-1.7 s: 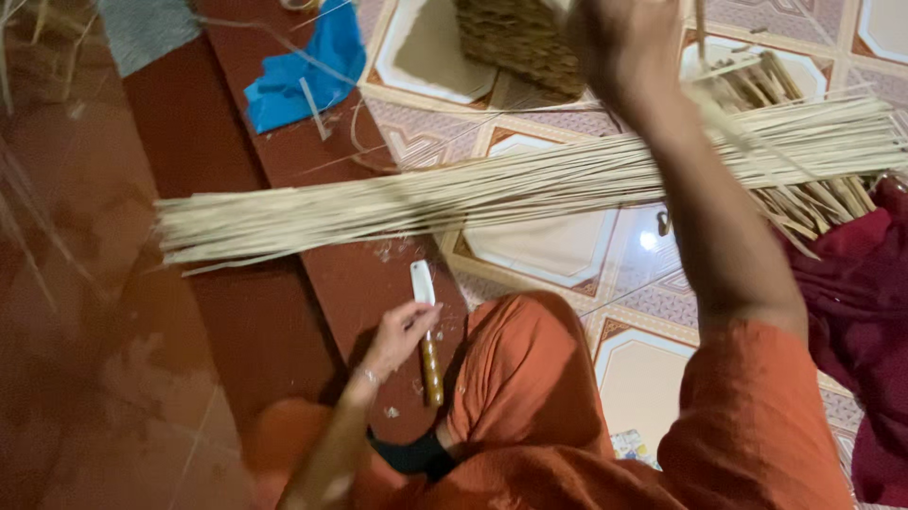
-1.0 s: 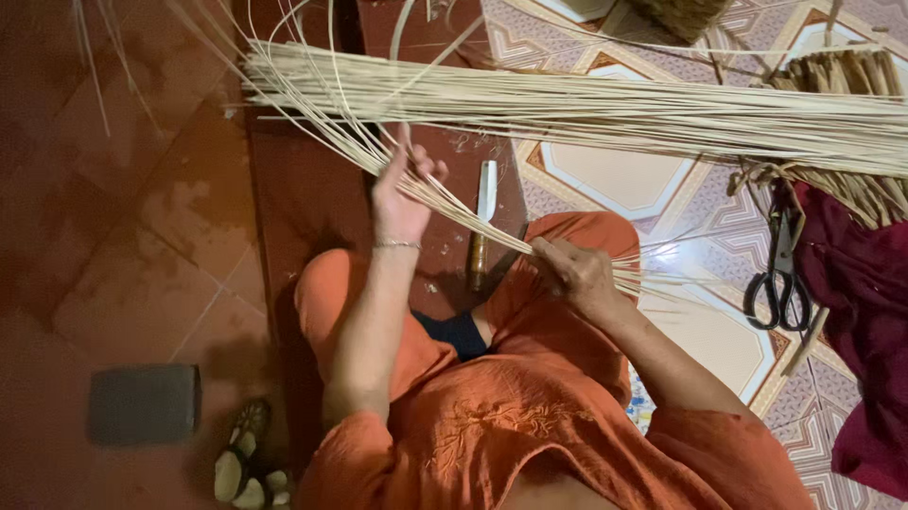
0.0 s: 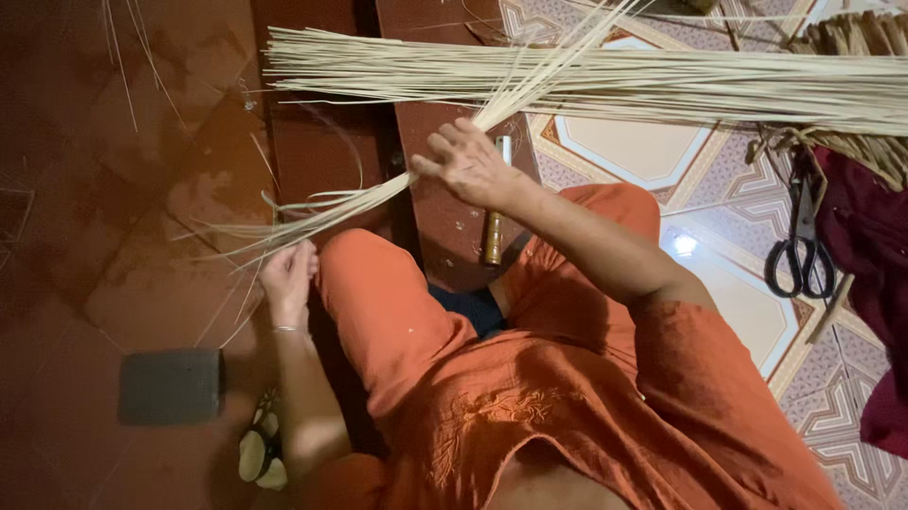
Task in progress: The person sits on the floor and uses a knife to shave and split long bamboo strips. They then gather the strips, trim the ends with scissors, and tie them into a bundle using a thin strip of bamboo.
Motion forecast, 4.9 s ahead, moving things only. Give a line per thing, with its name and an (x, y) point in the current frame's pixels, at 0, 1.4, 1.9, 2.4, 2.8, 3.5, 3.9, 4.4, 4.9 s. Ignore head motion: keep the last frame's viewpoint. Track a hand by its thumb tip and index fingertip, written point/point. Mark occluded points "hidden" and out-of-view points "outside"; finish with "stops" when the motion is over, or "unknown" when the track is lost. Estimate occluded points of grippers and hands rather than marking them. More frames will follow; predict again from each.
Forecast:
small bunch of bamboo strips: (418, 174) (385, 190) (394, 204) (388, 202) (383, 199) (380, 193) stops
left hand: (300, 239)/(307, 236) (392, 197)/(395, 203) (404, 212)/(409, 213) (401, 206)/(403, 218) (392, 201)/(396, 210) (391, 192)/(402, 191) (388, 190)/(394, 190) (392, 186)/(401, 185) (393, 187)/(407, 174)

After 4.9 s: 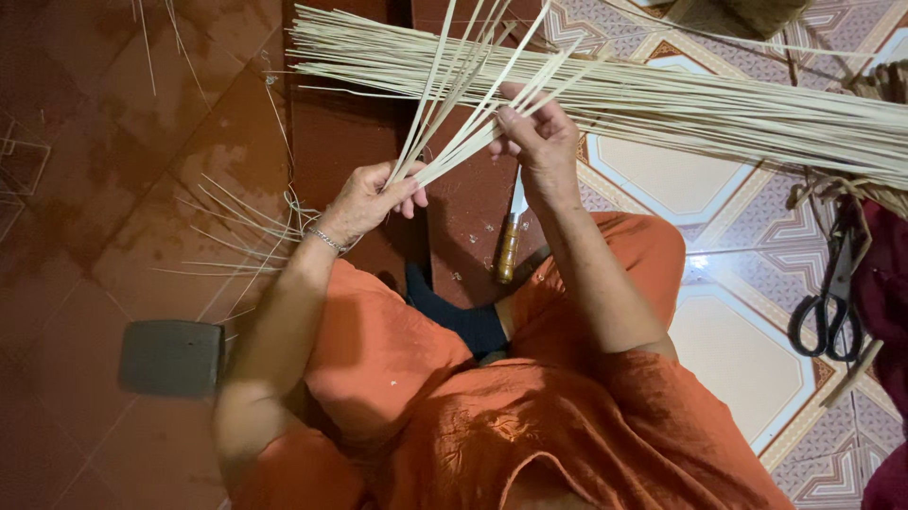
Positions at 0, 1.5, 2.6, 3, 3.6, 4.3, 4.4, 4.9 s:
small bunch of bamboo strips: (402, 183) (412, 208) (406, 204) (401, 201) (401, 196) stops
left hand: (415, 183)/(430, 171) (423, 213)/(442, 196) (417, 206)/(436, 195) (419, 207)/(436, 200) (417, 199)/(423, 198) (417, 195)/(418, 200) (418, 195)/(420, 199) (415, 193)/(426, 197)
right hand: (504, 111)/(505, 97) (567, 64)/(554, 31) (588, 75)/(582, 73) (581, 79)/(580, 78) (556, 123)/(562, 99) (478, 167)/(475, 171) (474, 169)/(472, 176) (460, 179)/(470, 194)

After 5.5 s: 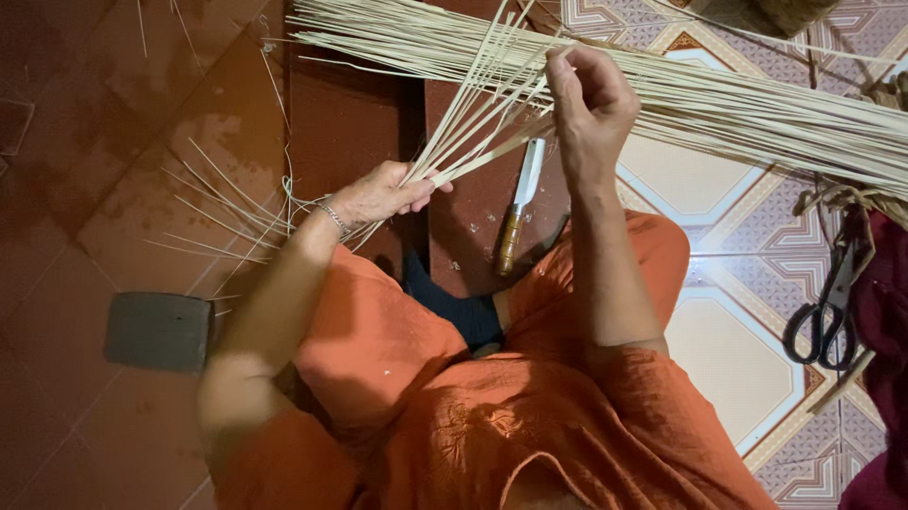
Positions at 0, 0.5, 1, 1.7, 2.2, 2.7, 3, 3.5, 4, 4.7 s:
small bunch of bamboo strips: (414, 181) (418, 184) (419, 187) (427, 194) (418, 191) (403, 181) (422, 202) (439, 182) (449, 186) (435, 177)
left hand: (434, 183)/(447, 192) (438, 186)/(452, 195) (440, 187)/(455, 198) (446, 199)/(450, 214) (436, 196)/(447, 210) (422, 180)/(435, 193) (438, 206)/(433, 223) (453, 191)/(457, 188) (457, 188)/(471, 197) (446, 174)/(462, 184)
right hand: (555, 66)/(550, 64) (535, 63)/(555, 5) (493, 101)/(517, 94) (575, 43)/(534, 30) (624, 49)/(560, 28) (541, 141)/(533, 111) (478, 178)/(474, 110) (467, 156)/(464, 156) (588, 57)/(549, 30) (542, 72)/(521, 42)

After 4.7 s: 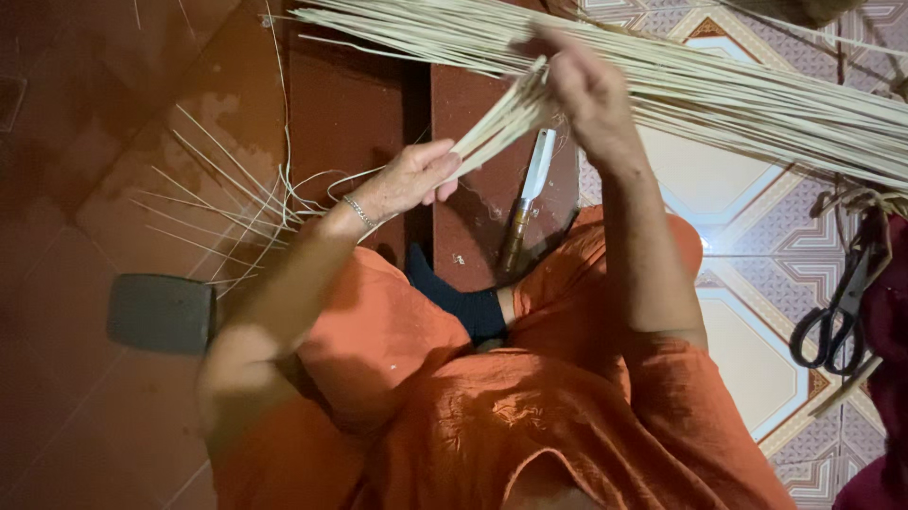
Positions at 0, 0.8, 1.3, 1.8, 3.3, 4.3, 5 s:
small bunch of bamboo strips: (447, 162) (441, 156) (433, 155) (444, 150) (397, 105) (362, 71) (450, 110)
single long bamboo strip: (802, 28) (802, 28) (802, 28) (802, 28) (802, 28) (802, 28) (677, 94)
left hand: (457, 159)/(473, 170) (451, 150)/(465, 167) (450, 151)/(449, 167) (455, 149)/(465, 163) (394, 114)/(403, 115) (386, 115)/(394, 118) (451, 117)/(446, 124)
right hand: (566, 53)/(544, 21) (551, 95)/(554, 97) (544, 111)/(548, 97) (562, 97)/(568, 82) (613, 74)/(591, 75) (740, 23)/(740, 12) (502, 129)/(510, 123)

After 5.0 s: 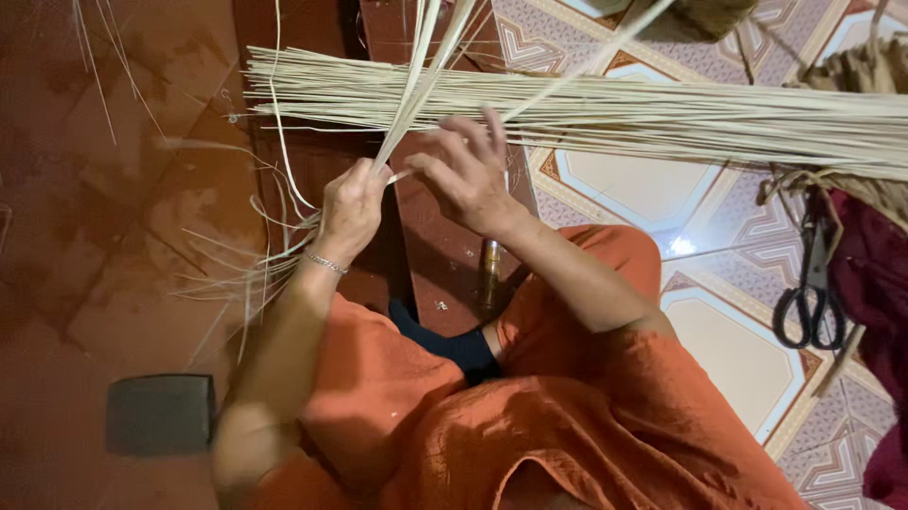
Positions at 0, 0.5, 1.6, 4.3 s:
small bunch of bamboo strips: (380, 163) (350, 174) (426, 174) (490, 133)
single long bamboo strip: (511, 115) (476, 116) (442, 165) hidden
left hand: (382, 169)/(380, 176) (354, 180)/(350, 186) (418, 195)/(413, 193) (395, 191)/(382, 185)
right hand: (421, 170)/(424, 163) (511, 87)/(499, 69) (430, 157)/(423, 138) (776, 102)/(759, 102)

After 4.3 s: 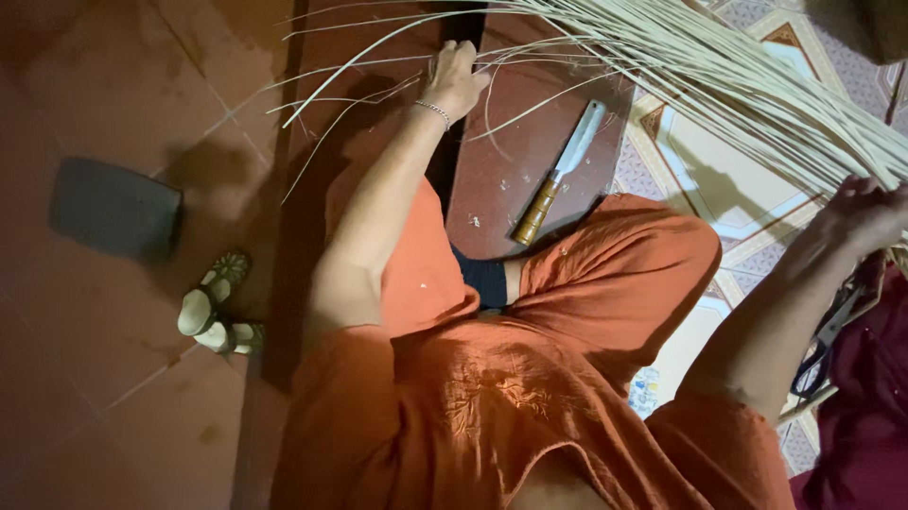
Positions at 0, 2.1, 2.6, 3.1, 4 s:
small bunch of bamboo strips: (624, 60) (584, 56) (625, 42) (599, 46) (615, 59)
black scissors: (830, 333) (830, 333) (844, 327) (857, 321) (757, 305)
left hand: (483, 78)/(471, 64) (453, 91)/(455, 94) (514, 88)/(514, 85) (496, 87)/(495, 81) (509, 52)/(515, 52)

